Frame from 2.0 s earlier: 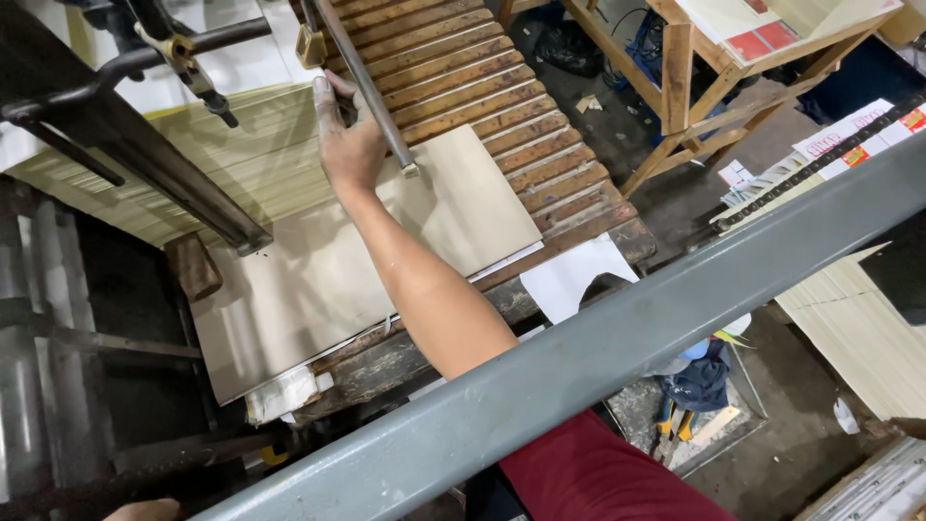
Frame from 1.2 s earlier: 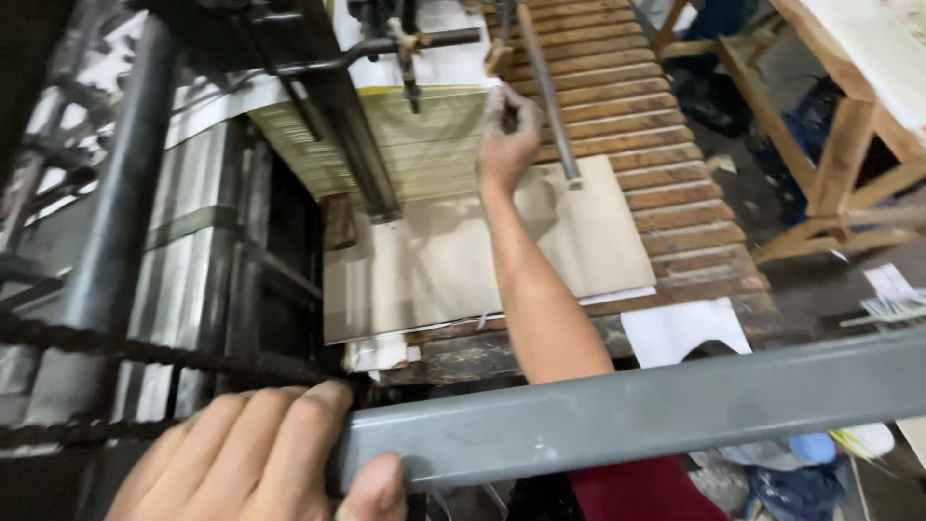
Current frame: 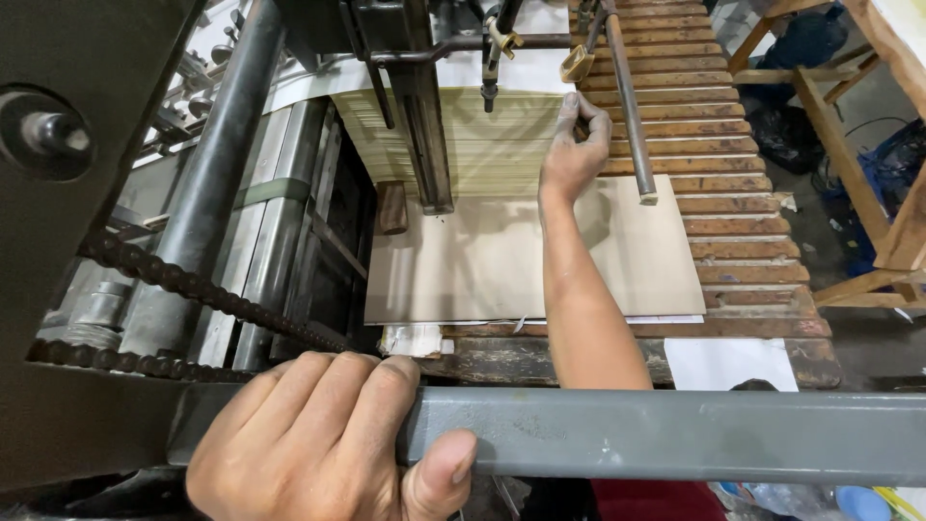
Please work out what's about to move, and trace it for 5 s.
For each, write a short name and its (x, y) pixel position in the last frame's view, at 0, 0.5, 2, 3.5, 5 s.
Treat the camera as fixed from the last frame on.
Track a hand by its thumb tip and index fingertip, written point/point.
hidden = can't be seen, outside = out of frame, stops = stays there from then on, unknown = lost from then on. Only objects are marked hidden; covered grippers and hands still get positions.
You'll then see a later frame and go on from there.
left hand: (472, 419)/(397, 365) (474, 414)/(399, 362) (470, 419)/(398, 366) (464, 417)/(394, 361) (451, 351)/(439, 276)
right hand: (571, 97)/(572, 101) (571, 98)/(573, 101) (572, 97)/(572, 101) (572, 96)/(571, 100) (512, 240)/(523, 217)

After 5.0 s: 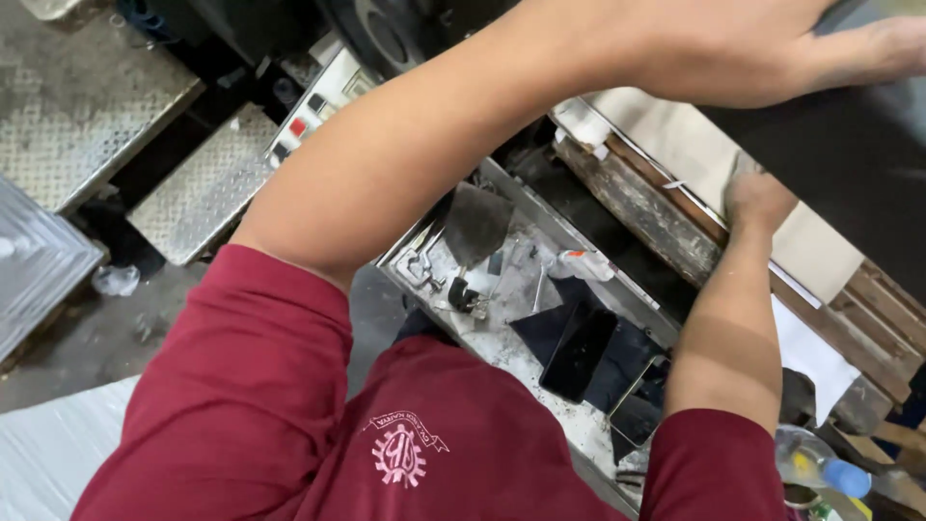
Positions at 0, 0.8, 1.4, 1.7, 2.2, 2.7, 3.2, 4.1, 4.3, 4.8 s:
left hand: (923, 63)/(865, 33) (874, 86)/(870, 28) (852, 92)/(806, 11) outside/(759, 13) outside/(794, 36) outside/(841, 18) outside/(874, 9) outside/(852, 24) outside/(862, 15) outside/(869, 19)
right hand: (743, 144)/(771, 132) (752, 143)/(764, 133) (748, 148)/(764, 142) (758, 148)/(795, 132) (785, 157)/(809, 144) (787, 159)/(804, 151) (798, 155)/(816, 147) (791, 162)/(798, 154) (793, 162)/(801, 154) outside/(925, 119)

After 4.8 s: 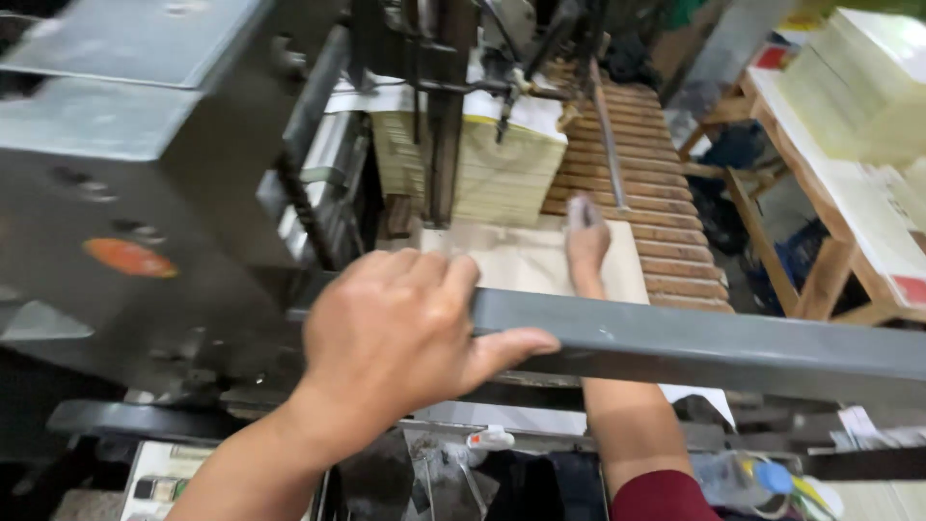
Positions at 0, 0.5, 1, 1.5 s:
right hand: (576, 199)/(573, 199) (575, 118)/(569, 136) (574, 117)/(577, 132) (572, 117)/(579, 132)

